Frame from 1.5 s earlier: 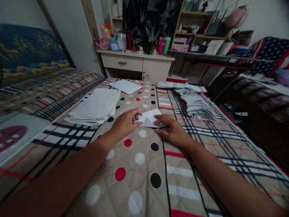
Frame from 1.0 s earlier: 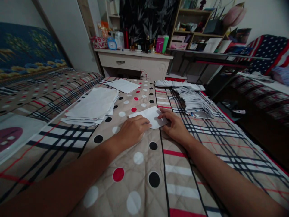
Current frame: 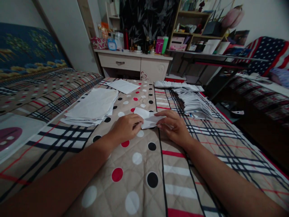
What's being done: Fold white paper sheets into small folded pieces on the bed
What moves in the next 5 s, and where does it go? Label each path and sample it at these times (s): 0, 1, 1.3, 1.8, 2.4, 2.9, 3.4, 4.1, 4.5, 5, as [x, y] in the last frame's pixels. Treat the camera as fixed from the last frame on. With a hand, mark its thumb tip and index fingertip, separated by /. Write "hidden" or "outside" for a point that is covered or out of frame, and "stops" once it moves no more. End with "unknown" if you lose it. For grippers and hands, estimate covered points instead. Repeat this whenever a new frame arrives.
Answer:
white folded paper: [147, 119] [147, 118] [149, 119] [150, 119] [147, 115] [150, 107] [149, 108] [142, 103] [143, 109] [144, 114]
left hand: [140, 123]/[144, 124] [144, 128]/[148, 127] [143, 129]/[148, 127] [144, 128]/[148, 127] [143, 126]/[133, 103] [152, 125]/[146, 126] [151, 124]/[147, 128] [151, 119]/[149, 128] [143, 115]/[138, 115] [139, 113]/[135, 120]
right hand: [158, 125]/[156, 125] [155, 122]/[156, 120] [153, 123]/[158, 113] [164, 118]/[165, 113] [156, 119]/[160, 116] [149, 121]/[153, 124] [171, 107]/[169, 113] [146, 122]/[146, 127] [150, 127]/[153, 132] [151, 119]/[151, 122]

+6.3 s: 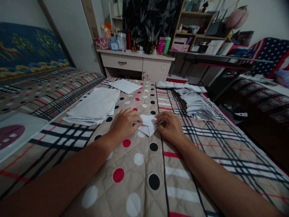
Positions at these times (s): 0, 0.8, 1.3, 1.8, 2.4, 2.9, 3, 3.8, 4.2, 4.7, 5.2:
white folded paper: [148, 124] [148, 123] [149, 118] [145, 124] [144, 121] [144, 121] [144, 121] [143, 121] [145, 120] stops
left hand: [141, 124]/[141, 124] [142, 127]/[137, 110] [138, 116]/[138, 116] [135, 121]/[137, 124] [137, 123]/[136, 124] [134, 120]/[128, 125] [134, 121]/[126, 126] [132, 124]/[125, 124] [132, 126]/[140, 128] [136, 126]/[143, 124] [137, 125]/[142, 124]
right hand: [162, 125]/[156, 124] [156, 123]/[159, 110] [160, 118]/[160, 119] [163, 125]/[156, 125] [157, 123]/[157, 125] [158, 122]/[160, 124] [158, 122]/[160, 124] [158, 123]/[160, 124] [159, 128]/[152, 124] [160, 128]/[151, 124] [153, 127]/[151, 124]

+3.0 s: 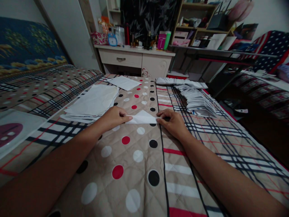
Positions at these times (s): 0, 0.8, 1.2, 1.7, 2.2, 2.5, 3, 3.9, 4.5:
white folded paper: [143, 118] [143, 118] [145, 117] [145, 117] [145, 117] [145, 117] [147, 117] [147, 121] [147, 124]
left hand: [133, 118]/[125, 123] [132, 121]/[124, 121] [131, 123]/[140, 124] [136, 123]/[142, 120] [137, 122]/[141, 121] [139, 123]/[141, 121] [141, 115]/[143, 116] [142, 115]/[145, 115] [138, 115]/[136, 117]
right hand: [158, 119]/[160, 121] [158, 120]/[160, 120] [159, 125]/[152, 121] [159, 124]/[151, 121] [153, 124]/[151, 120] [153, 123]/[151, 120] [154, 118]/[152, 121] [158, 118]/[155, 121] [156, 118]/[160, 121]

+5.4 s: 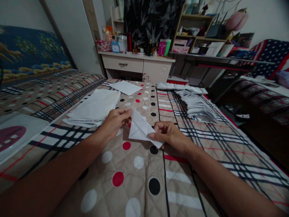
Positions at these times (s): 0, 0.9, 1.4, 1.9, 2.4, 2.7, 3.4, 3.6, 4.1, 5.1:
white folded paper: [142, 129] [148, 129] [153, 127] [150, 127] [153, 128] [150, 125] [147, 129] [147, 131] [149, 132] [150, 136]
left hand: [137, 111]/[134, 116] [139, 119]/[142, 105] [141, 125]/[148, 124] [139, 129]/[149, 125] [140, 128]/[145, 130] [141, 129]/[145, 131] [150, 130]/[147, 127] [148, 124]/[147, 128] [152, 137]/[149, 127] [151, 128]/[152, 125]
right hand: [149, 136]/[157, 138] [150, 127]/[154, 132] [156, 125]/[157, 131] [155, 126]/[157, 133] [157, 127]/[157, 127] [153, 128]/[158, 131] [153, 124]/[152, 127] [151, 126]/[152, 129] [154, 123]/[155, 129] [150, 126]/[155, 132]

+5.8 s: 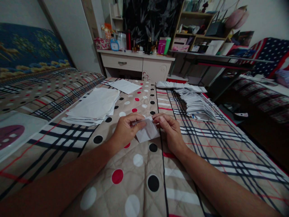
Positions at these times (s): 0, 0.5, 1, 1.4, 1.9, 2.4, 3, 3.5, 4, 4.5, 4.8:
white folded paper: [147, 130] [148, 126] [140, 131] [137, 132] [147, 132] [147, 128] [149, 130] [147, 131] [146, 130] [147, 130] [146, 132]
left hand: [148, 122]/[147, 123] [143, 122]/[142, 121] [135, 126]/[129, 127] [137, 117]/[138, 116] [148, 120]/[148, 123] [148, 128]/[146, 117] [147, 123]/[148, 119] [146, 119]/[147, 120] [147, 122]/[149, 122] [150, 124]/[150, 125] [150, 127]/[147, 115]
right hand: [158, 117]/[154, 123] [152, 121]/[150, 128] [151, 122]/[144, 123] [149, 126]/[150, 129] [150, 122]/[153, 128] [152, 120]/[155, 127] [150, 125]/[152, 128] [149, 123]/[156, 133] [152, 121]/[154, 130] [155, 120]/[157, 128] [150, 123]/[153, 128]

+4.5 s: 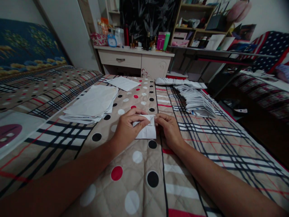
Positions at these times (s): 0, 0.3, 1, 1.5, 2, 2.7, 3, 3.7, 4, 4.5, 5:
white folded paper: [147, 127] [145, 129] [145, 130] [140, 130] [146, 118] [145, 124] [145, 125] [144, 124] [144, 125] [144, 125] [146, 123]
left hand: [149, 121]/[150, 122] [149, 124]/[146, 112] [152, 124]/[146, 119] [145, 115]/[141, 123] [142, 117]/[139, 125] [142, 122]/[142, 117] [137, 123]/[142, 123] [136, 124]/[140, 129] [135, 124]/[140, 129] [136, 126]/[139, 130] [142, 130]/[141, 113]
right hand: [154, 117]/[157, 125] [149, 120]/[152, 125] [147, 121]/[151, 129] [144, 125]/[148, 127] [153, 117]/[155, 119] [151, 123]/[150, 119] [154, 125]/[149, 124] [155, 128]/[148, 132] [156, 130]/[147, 132] [154, 132]/[148, 134] [147, 131]/[150, 119]

